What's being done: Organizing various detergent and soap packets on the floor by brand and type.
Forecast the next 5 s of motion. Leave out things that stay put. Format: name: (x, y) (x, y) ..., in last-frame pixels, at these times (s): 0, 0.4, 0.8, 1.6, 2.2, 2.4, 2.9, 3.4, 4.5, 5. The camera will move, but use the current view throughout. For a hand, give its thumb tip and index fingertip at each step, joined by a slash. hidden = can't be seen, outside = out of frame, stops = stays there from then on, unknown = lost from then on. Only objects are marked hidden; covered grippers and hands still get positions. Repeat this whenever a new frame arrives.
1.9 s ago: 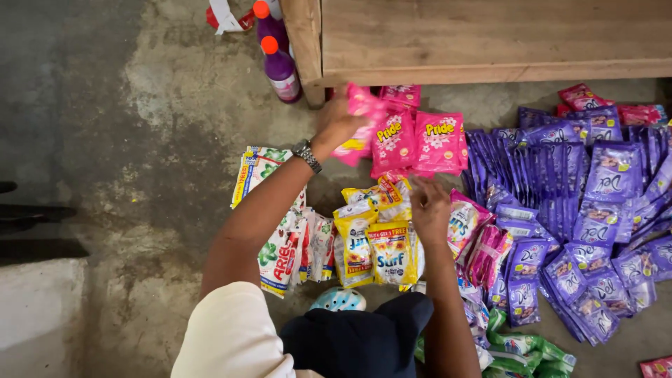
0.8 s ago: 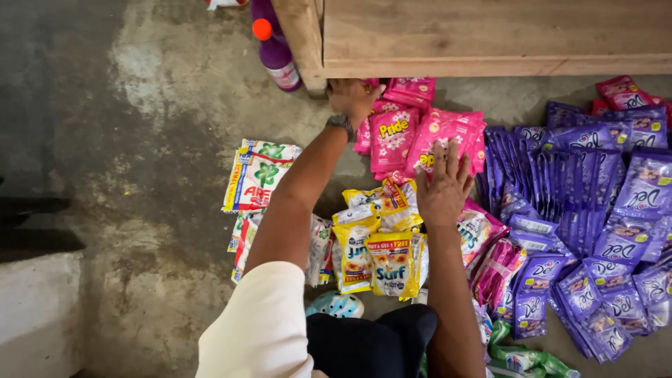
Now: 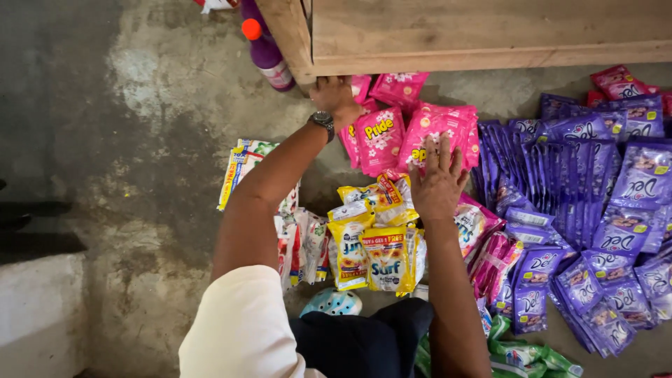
pink Pride detergent packet: (352, 90) (331, 100) (336, 113) (380, 143) stops
pink Pride detergent packet: (400, 87) (400, 87) (400, 87) (400, 87) (403, 83) (408, 81) (371, 83) (331, 85) (363, 67) (395, 104)
left hand: (361, 107)/(344, 67) (345, 118)/(336, 91) (337, 120)/(332, 95) (378, 131)/(375, 124) (402, 89)/(382, 53) (410, 86)/(391, 52) (364, 80)/(362, 72) (313, 79)/(315, 74) (364, 78)/(363, 75) (390, 139)/(395, 108)
right hand: (409, 165)/(429, 136) (411, 165)/(431, 136) (411, 163)/(432, 134) (422, 158)/(440, 128) (411, 170)/(421, 149) (413, 173)/(418, 152) (404, 182)/(418, 159) (396, 188)/(406, 164) (404, 195)/(404, 179) (429, 159)/(460, 136)

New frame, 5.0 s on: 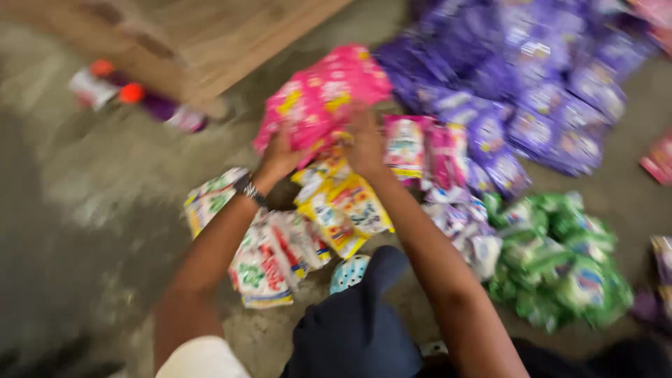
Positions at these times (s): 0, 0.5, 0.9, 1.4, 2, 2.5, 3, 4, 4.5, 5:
pink Pride detergent packet: (286, 113) (317, 127) stops
bundle of pink Surf packets: (447, 155) (447, 155) (447, 155) (447, 155) (447, 155) (447, 155) (527, 174) (488, 201) (514, 186) (546, 191)
strip of purple Del sachets: (497, 153) (497, 153) (516, 172) (527, 173) (546, 155) stops
left hand: (302, 143)/(289, 116) (341, 142)/(337, 127) (512, 165)/(519, 157) (517, 161)/(543, 147) (522, 147)/(546, 134) (506, 119)/(546, 109) (496, 131)/(514, 121) (494, 155)/(509, 144) (480, 210)/(490, 198) (471, 215)/(489, 209)
right hand: (340, 140)/(348, 105) (457, 134)/(457, 117) (492, 198)/(530, 165) (486, 169)/(495, 152) (568, 170)/(595, 174) (534, 167)/(559, 156) (502, 190)/(517, 170) (512, 179)/(536, 190) (514, 218)/(521, 208) (522, 265)/(520, 255)

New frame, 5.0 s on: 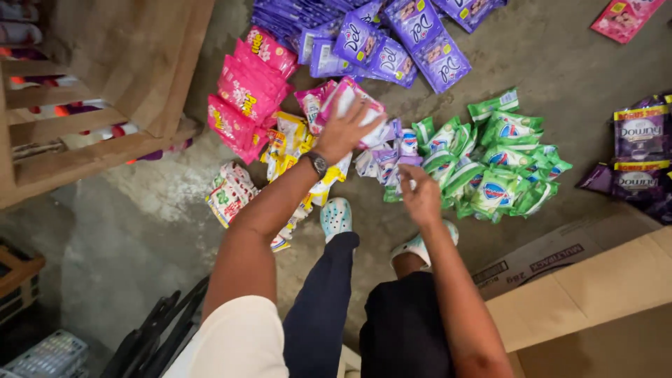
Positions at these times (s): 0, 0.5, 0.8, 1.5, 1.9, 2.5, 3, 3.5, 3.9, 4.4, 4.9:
strip of red Del sachets: (626, 16) (626, 16) (626, 16) (626, 16) (626, 16) (626, 16) (602, 9) outside outside outside outside
left hand: (363, 127)/(383, 111) (371, 149)/(388, 129) (319, 196)/(324, 175) (382, 233)/(374, 219) (449, 124)/(443, 104) (464, 66)/(463, 55) outside outside outside (324, 25)/(304, 13) outside
right hand: (405, 173)/(403, 162) (436, 237)/(436, 223) (491, 284)/(491, 269) (612, 299)/(610, 282) outside outside outside outside outside outside outside

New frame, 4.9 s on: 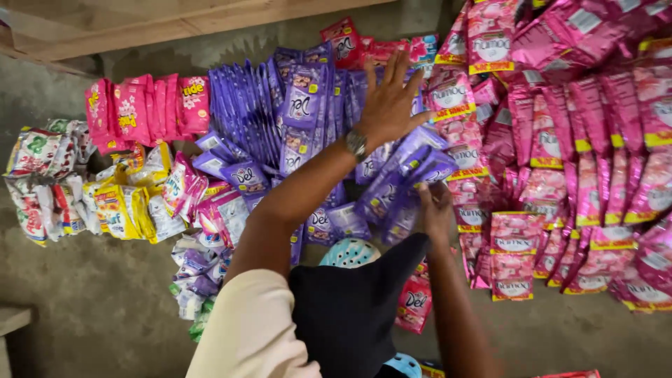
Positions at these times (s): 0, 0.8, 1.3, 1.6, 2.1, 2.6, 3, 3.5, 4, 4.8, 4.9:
bunch of purple Del sachets: (407, 184) (418, 174) (399, 164) (409, 155) (442, 149) (420, 137) (278, 122) (278, 109) (261, 98) (260, 117) (260, 117)
stack of purple Del sachet strips: hidden hidden hidden hidden hidden hidden (342, 105) (342, 105) (342, 105) (389, 124) (377, 126)
left hand: (428, 111)/(420, 70) (413, 110)/(427, 94) (387, 116)/(408, 100) (361, 134)/(360, 130) (363, 122)/(362, 96) (383, 108)/(398, 101) (220, 97)/(245, 86) (252, 55)/(260, 45) (283, 93)/(266, 67) (344, 104)/(338, 81) (376, 111)/(368, 87)
right hand: (419, 192)/(429, 182) (417, 168)/(453, 150) (396, 155)/(411, 129) (408, 146)/(420, 129) (449, 147)/(473, 127) (424, 162)/(436, 131) (284, 160)/(285, 131) (264, 94)/(275, 77) (321, 92)/(322, 71) (400, 126)/(414, 128) (395, 129)/(411, 138)

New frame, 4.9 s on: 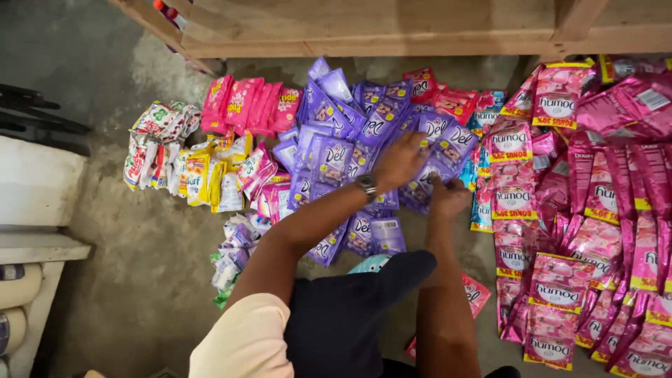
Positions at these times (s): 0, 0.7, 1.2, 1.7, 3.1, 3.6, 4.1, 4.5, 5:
stack of purple Del sachet strips: (436, 160) (451, 182) (429, 145) (374, 145) (288, 149) (317, 151) (313, 200) stops
small bunch of purple Del sachets: (376, 235) (376, 235) (376, 235) (376, 235) (376, 235) (376, 235) (344, 224) (356, 239) (356, 239)
stack of red Del sachets: (455, 103) (455, 103) (455, 103) (455, 103) (455, 103) (455, 103) (455, 103) (455, 103) (442, 141)
left hand: (426, 153)/(422, 132) (462, 184)/(454, 166) (417, 151)/(415, 129) (351, 136)/(360, 113) (285, 132)/(275, 110) (327, 142)/(312, 117) (390, 164)/(397, 142) (389, 185)/(394, 170) (394, 185)/(391, 171)
right hand: (434, 176)/(447, 187) (429, 197)/(443, 186) (432, 160)/(437, 148) (456, 176)/(487, 177) (306, 193)/(307, 179) (367, 225)/(381, 208) (344, 214)/(347, 205) (410, 194)/(410, 188) (414, 161)/(438, 164)

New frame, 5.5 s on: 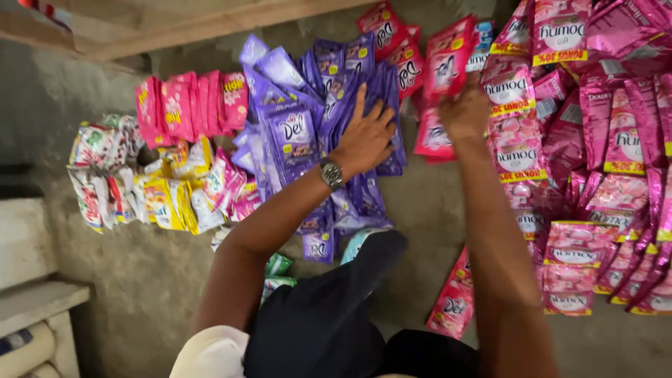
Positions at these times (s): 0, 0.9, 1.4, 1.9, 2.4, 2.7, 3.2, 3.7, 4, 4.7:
stack of red Del sachets: (446, 86) (433, 291) (440, 288) (425, 286) stops
bunch of red Del and Surf sachets: (406, 68) (406, 68) (406, 68) (406, 68) (397, 87) (400, 86) (393, 88) (401, 109) (423, 169) (415, 280)
left hand: (391, 151)/(388, 130) (434, 264)/(423, 211) (430, 180)/(429, 175) (387, 160)/(372, 150) (383, 164)/(373, 149) (380, 166)/(369, 142) (380, 163)/(365, 149) (377, 159)/(362, 150) (364, 155)/(351, 146) (363, 151)/(349, 145)
right hand: (447, 99)/(467, 77) (432, 269)/(448, 257) (445, 269)/(467, 270) (422, 83)/(432, 70) (414, 105)/(423, 100) (399, 111)/(420, 105) (382, 101)/(414, 93) (402, 101)/(410, 82) (434, 156)/(438, 137) (430, 289)/(460, 283)

